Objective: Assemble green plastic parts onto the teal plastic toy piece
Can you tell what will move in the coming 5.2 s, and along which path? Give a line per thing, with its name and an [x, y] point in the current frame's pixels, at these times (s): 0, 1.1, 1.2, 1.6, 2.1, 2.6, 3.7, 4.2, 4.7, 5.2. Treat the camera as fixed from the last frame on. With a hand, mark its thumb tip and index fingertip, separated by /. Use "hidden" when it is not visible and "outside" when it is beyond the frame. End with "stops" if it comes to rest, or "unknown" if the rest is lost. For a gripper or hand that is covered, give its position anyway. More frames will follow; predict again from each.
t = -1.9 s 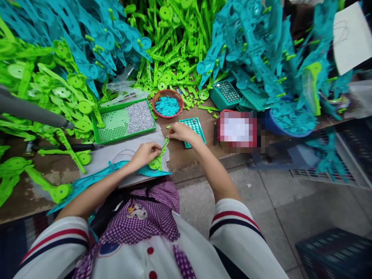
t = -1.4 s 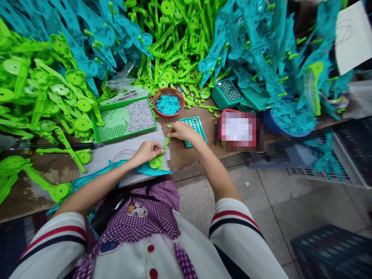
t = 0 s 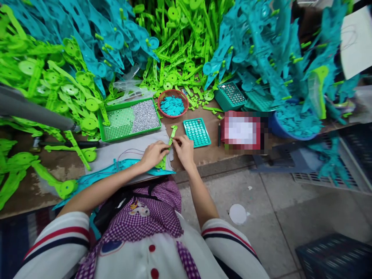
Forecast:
left hand: [166, 151]/[171, 147] [166, 151]/[170, 149] [167, 151]/[170, 149] [162, 152]/[166, 150] [163, 156]/[165, 156] [164, 155]/[165, 155] [163, 157]/[167, 152] [162, 158]/[165, 155] [158, 166]/[162, 163] [152, 165]/[158, 163]
right hand: [173, 139]/[170, 139] [173, 141]/[170, 139] [172, 142]/[170, 140] [169, 143]/[170, 141] [172, 143]/[169, 142] [173, 141]/[172, 140] [170, 141]/[171, 141] [168, 152]/[164, 147] [165, 153]/[164, 147] [164, 155]/[164, 148]

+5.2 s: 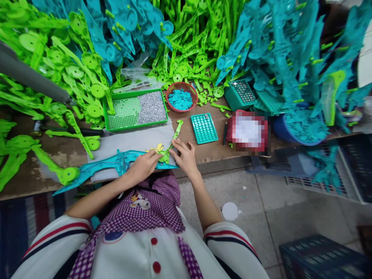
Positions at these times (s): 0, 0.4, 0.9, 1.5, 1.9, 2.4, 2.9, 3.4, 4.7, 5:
left hand: [157, 159]/[162, 156] [155, 159]/[161, 157] [149, 159]/[156, 158] [145, 154]/[153, 160] [145, 154]/[154, 160] [145, 155]/[152, 161] [146, 156]/[152, 160] [169, 148]/[174, 143] unknown
right hand: [169, 150]/[169, 142] [168, 150]/[168, 143] [168, 149]/[168, 143] [169, 148]/[168, 144] [169, 148]/[168, 143] [169, 147]/[168, 143] [169, 147]/[167, 143] [173, 147]/[170, 141] [143, 80]/[137, 76] [140, 76]/[135, 71]

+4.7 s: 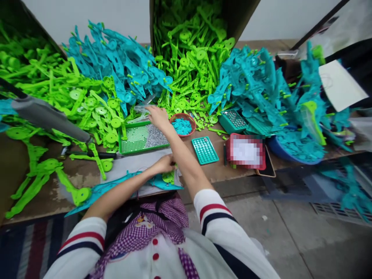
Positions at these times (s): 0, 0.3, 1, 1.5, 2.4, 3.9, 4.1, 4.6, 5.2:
clear plastic blade cover: hidden [141, 109] [186, 160] [179, 167] [180, 166] [181, 169] stops
right hand: [151, 114]/[147, 112] [149, 112]/[145, 108] [187, 165]/[186, 166] [176, 166]/[179, 167] [185, 159]/[179, 151] [186, 159]/[188, 154] [182, 160]/[186, 162] [185, 161]/[187, 168] [183, 160]/[185, 164]

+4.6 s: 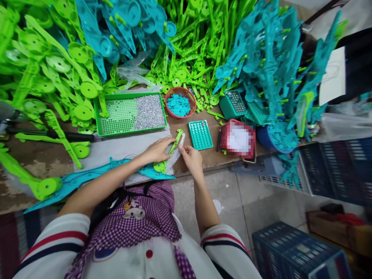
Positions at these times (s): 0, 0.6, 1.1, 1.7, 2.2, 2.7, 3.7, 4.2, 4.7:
green plastic arm with round hub: [170, 151] [170, 151] [170, 151] [172, 146] [173, 144] [168, 152] [170, 148] stops
clear plastic blade cover: [176, 153] [174, 153] [175, 154] [176, 146] [178, 145] [172, 158] [174, 153] stops
thin metal pick tool: hidden hidden hidden hidden hidden [173, 133] [184, 146] [183, 145] [181, 152]
left hand: [169, 155]/[177, 141] [168, 155]/[177, 141] [169, 156]/[177, 142] [168, 156]/[174, 147] [166, 154]/[173, 145] [169, 154]/[177, 146] [168, 154]/[173, 148] [168, 154]/[173, 148] [168, 154]/[176, 146]
right hand: [179, 146]/[180, 152] [177, 145]/[178, 148] [179, 144]/[179, 146] [95, 145]/[96, 148] unknown

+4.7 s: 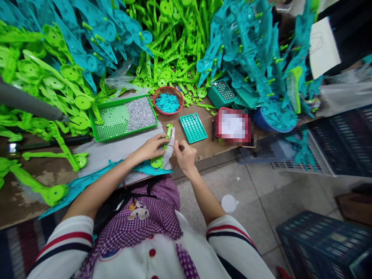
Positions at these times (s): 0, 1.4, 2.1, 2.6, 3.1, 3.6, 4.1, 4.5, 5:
left hand: [164, 151]/[171, 142] [163, 150]/[167, 141] [163, 151]/[167, 141] [163, 151]/[167, 141] [163, 150]/[167, 142] [163, 150]/[168, 142] [163, 150]/[162, 140] [163, 150]/[167, 148] [163, 150]/[166, 147]
right hand: [174, 141]/[176, 151] [179, 142]/[179, 147] [171, 150]/[166, 144] [171, 148]/[165, 144] [172, 147]/[165, 141] [171, 143]/[168, 140] [166, 142]/[164, 144] [167, 142]/[163, 144] [172, 139]/[166, 139]

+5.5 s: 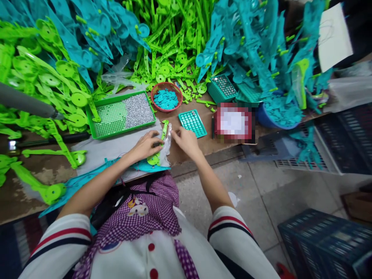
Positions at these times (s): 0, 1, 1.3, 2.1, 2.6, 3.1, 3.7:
left hand: [161, 148]/[163, 144] [161, 148]/[164, 144] [161, 148]/[163, 144] [161, 148]/[163, 141] [161, 147]/[167, 141] [161, 147]/[167, 139] [158, 147]/[162, 132]
right hand: [173, 129]/[176, 130] [168, 130]/[169, 133] [166, 131]/[168, 133] [163, 131]/[164, 123] [164, 123]/[166, 123] unknown

